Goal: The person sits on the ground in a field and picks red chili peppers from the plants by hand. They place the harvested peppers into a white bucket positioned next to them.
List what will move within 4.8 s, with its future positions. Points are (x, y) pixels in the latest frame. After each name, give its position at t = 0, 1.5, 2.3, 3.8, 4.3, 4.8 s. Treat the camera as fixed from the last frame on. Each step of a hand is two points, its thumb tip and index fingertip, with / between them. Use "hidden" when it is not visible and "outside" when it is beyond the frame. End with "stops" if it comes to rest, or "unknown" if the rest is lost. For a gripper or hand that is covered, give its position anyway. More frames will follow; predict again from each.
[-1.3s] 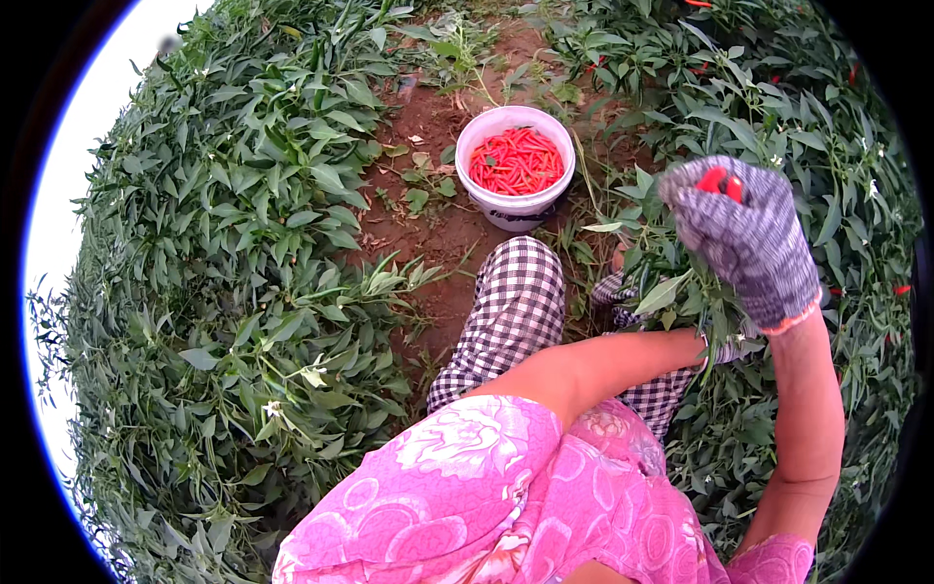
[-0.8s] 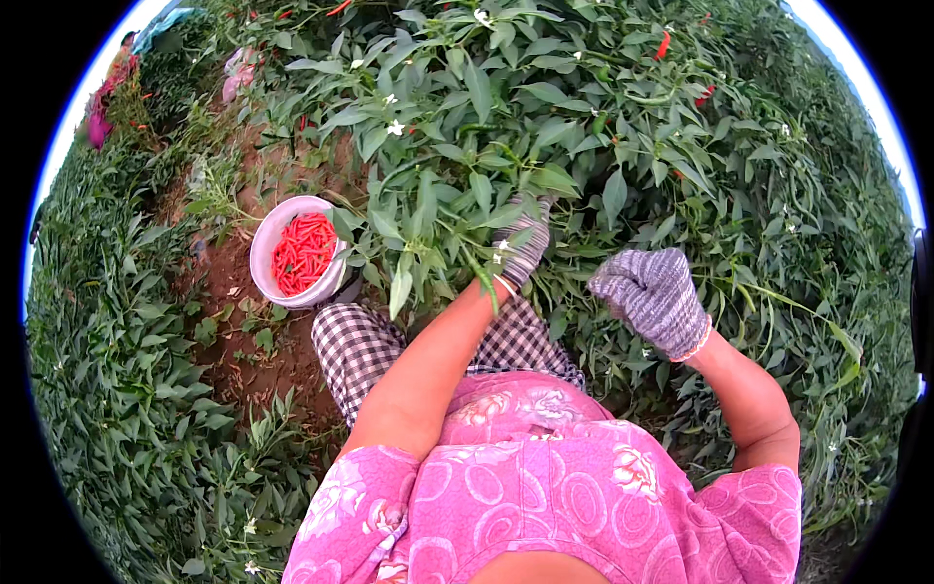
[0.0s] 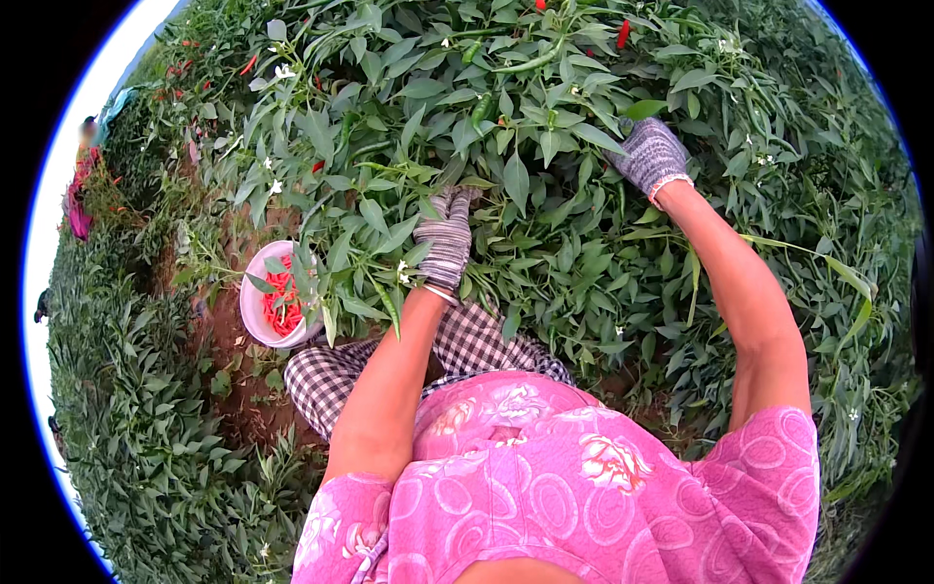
left hand: (452, 214)/(458, 191) (451, 169)/(441, 152) (450, 250)/(442, 220) (714, 208)/(712, 189) (785, 171)/(789, 156) (724, 240)/(739, 221)
right hand: (603, 146)/(615, 130) (581, 251)/(579, 247) (646, 283)/(632, 276) (770, 154)/(777, 144) (666, 207)/(670, 183) (702, 244)/(693, 228)

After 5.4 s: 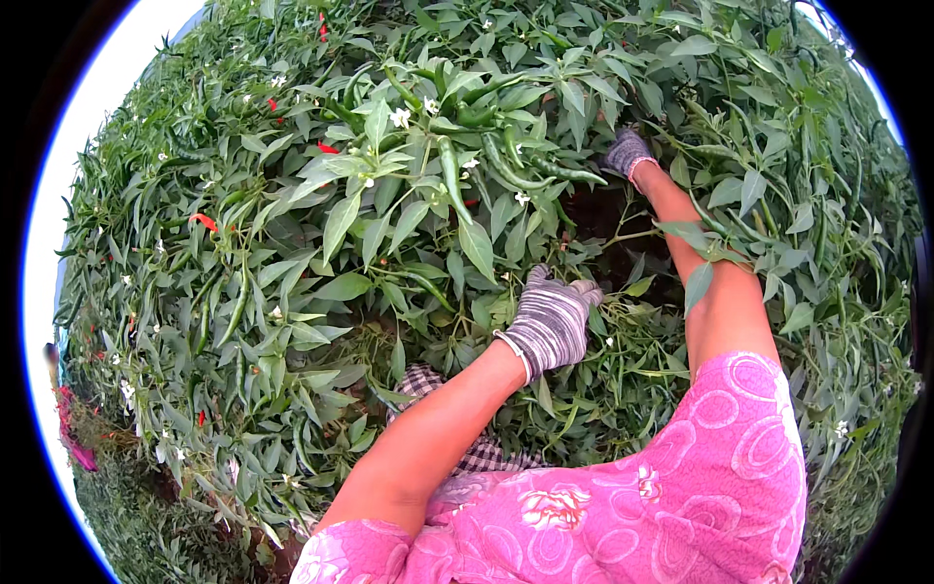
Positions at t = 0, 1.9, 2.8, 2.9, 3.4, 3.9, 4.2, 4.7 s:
handful of red chili peppers: hidden hidden (635, 185) (639, 194) (649, 182) (584, 73) (655, 196) (656, 279)
left hand: (582, 332)/(604, 294) (606, 296)/(600, 290) (602, 295)/(593, 291) (601, 294)/(592, 291) (601, 293)/(594, 288) (602, 294)/(595, 288) (578, 248)/(575, 241) (648, 252)/(633, 260)
right hand: (616, 151)/(619, 137) (615, 154)/(613, 147) (613, 168)/(619, 174) (610, 175)/(617, 183) (630, 188)/(629, 185) (575, 85)/(579, 58) (627, 201)/(623, 179) (639, 287)/(639, 259)

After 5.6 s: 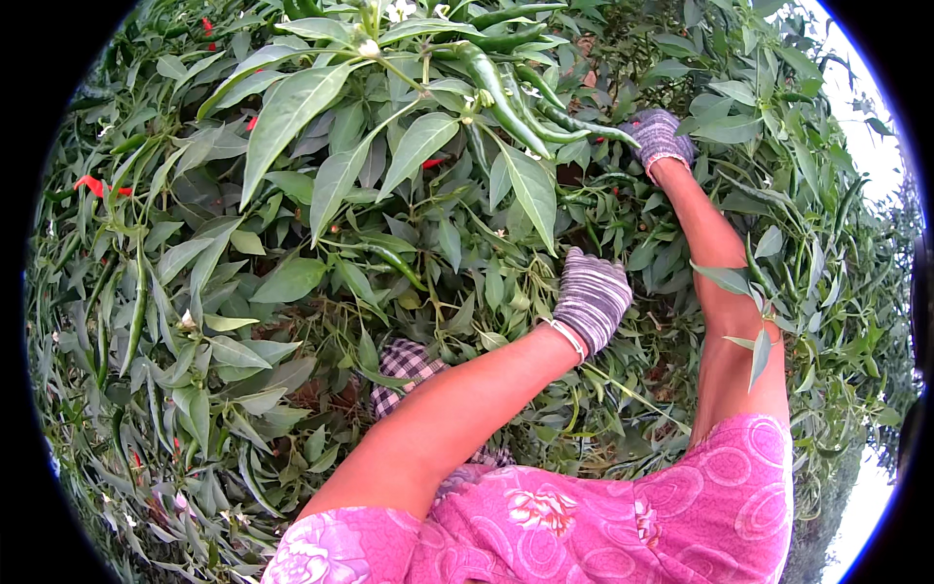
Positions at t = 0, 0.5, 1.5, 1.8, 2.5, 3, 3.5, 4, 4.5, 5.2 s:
handful of red chili peppers: (645, 162) (641, 129) (611, 188) (621, 196) (623, 184) (614, 180) (620, 175) (658, 153) (685, 103) hidden
right hand: (620, 129)/(638, 127) (619, 134)/(629, 131) (624, 193)/(620, 186) (632, 200)/(622, 189) (626, 190)/(630, 178) (626, 184)/(610, 173) (627, 182)/(621, 170) (647, 157)/(644, 156) (682, 73)/(674, 67) (593, 110)/(589, 103)

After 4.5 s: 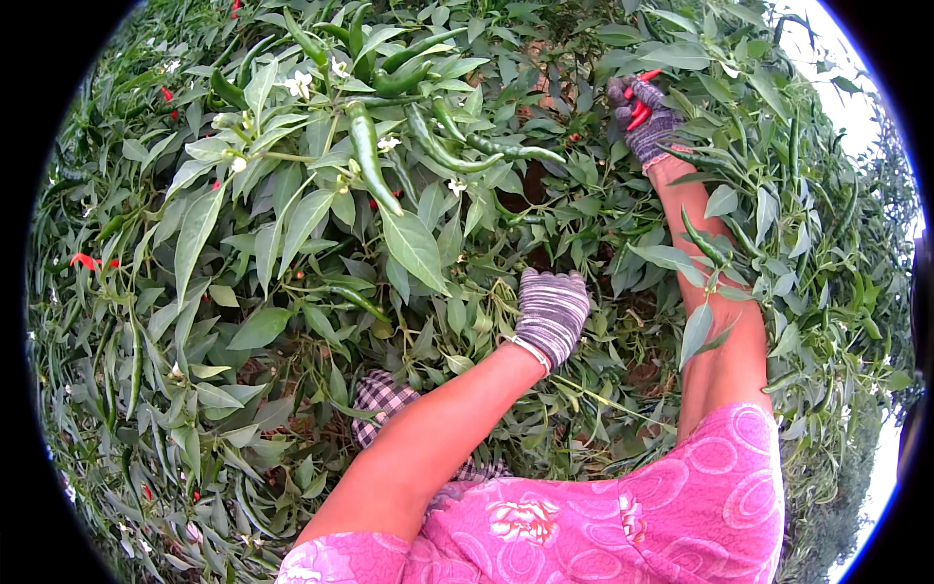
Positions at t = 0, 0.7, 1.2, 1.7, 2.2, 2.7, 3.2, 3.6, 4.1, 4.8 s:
handful of red chili peppers: (638, 102) hidden hidden (580, 89) outside hidden hidden hidden hidden hidden
left hand: (568, 297)/(566, 281) (574, 308)/(574, 288) (574, 308)/(572, 293) (584, 328)/(577, 303) (468, 531)/(450, 516) (427, 572)/(419, 569) outside/(457, 577) outside (358, 307)/(343, 250) (323, 365)/(311, 343)
right hand: (630, 72)/(622, 67) (552, 123)/(548, 115) (558, 139)/(567, 135) (571, 97)/(583, 96) outside unknown

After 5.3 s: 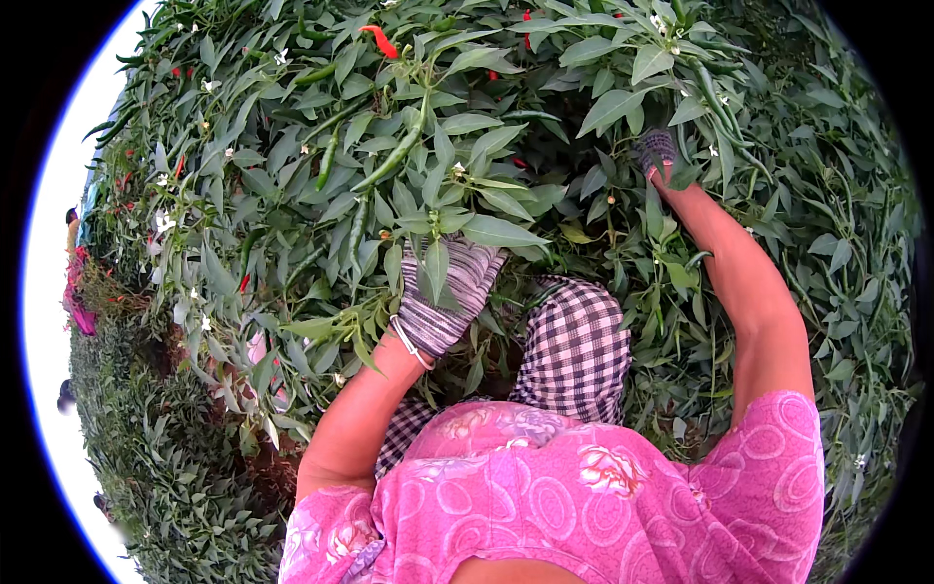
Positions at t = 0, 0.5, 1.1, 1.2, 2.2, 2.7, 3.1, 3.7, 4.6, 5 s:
handful of red chili peppers: hidden hidden hidden hidden hidden hidden hidden hidden (568, 129) (513, 150)
left hand: (492, 256)/(487, 239) (466, 273)/(469, 250) (446, 258)/(440, 246) (446, 258)/(440, 243) (425, 268)/(422, 254) (428, 276)/(421, 259) (425, 277)/(421, 263) (429, 276)/(422, 263) (418, 269)/(411, 263) (411, 269)/(407, 260)
right hand: (619, 143)/(625, 119) (643, 151)/(650, 132) (630, 146)/(634, 128) (628, 145)/(632, 128) (578, 151)/(581, 135) (595, 157)/(598, 141) (571, 149)/(575, 134) (562, 150)/(564, 136) (556, 138)/(558, 121) (508, 160)/(509, 147)

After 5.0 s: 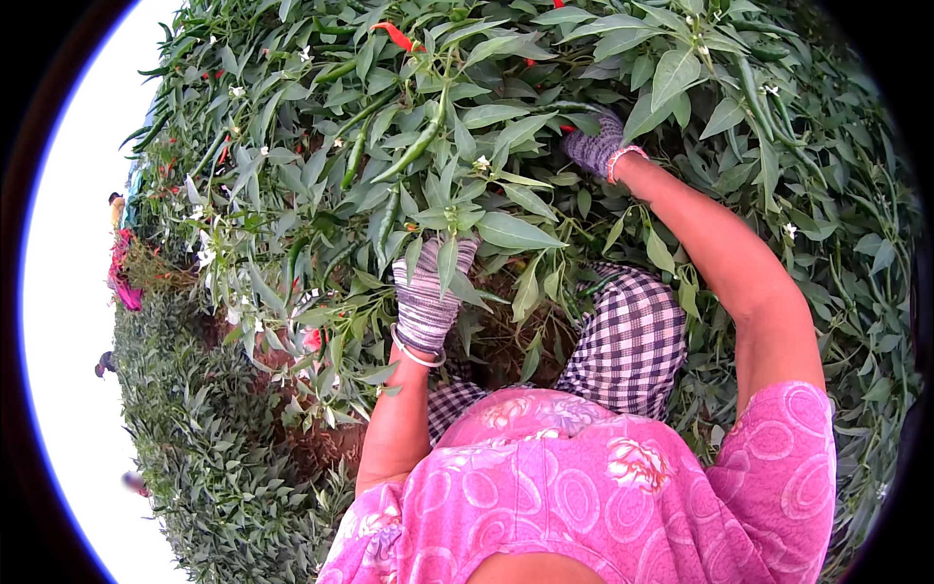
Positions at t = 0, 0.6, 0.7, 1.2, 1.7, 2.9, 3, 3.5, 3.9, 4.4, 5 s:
handful of red chili peppers: (568, 128) hidden hidden hidden hidden (587, 267) (581, 290) (415, 463) (374, 452) (354, 452) (269, 447)
left hand: (466, 250)/(462, 240) (470, 256)/(465, 239) (470, 252)/(465, 237) (475, 253)/(469, 251) (483, 257)/(475, 246) (455, 281)/(455, 260) (452, 285)/(450, 262) (399, 457)/(379, 442) (364, 456)/(351, 448) (344, 464)/(334, 456) (359, 457)/(342, 452)
right hand: (563, 139)/(563, 126) (542, 145)/(531, 134) (552, 152)/(541, 143) (535, 142)/(528, 133) (532, 134)/(521, 130) (561, 286)/(553, 262) (553, 317)/(550, 289) (406, 483)/(412, 469) (373, 472)/(370, 446) (357, 465)/(349, 447) (262, 430)/(238, 422)

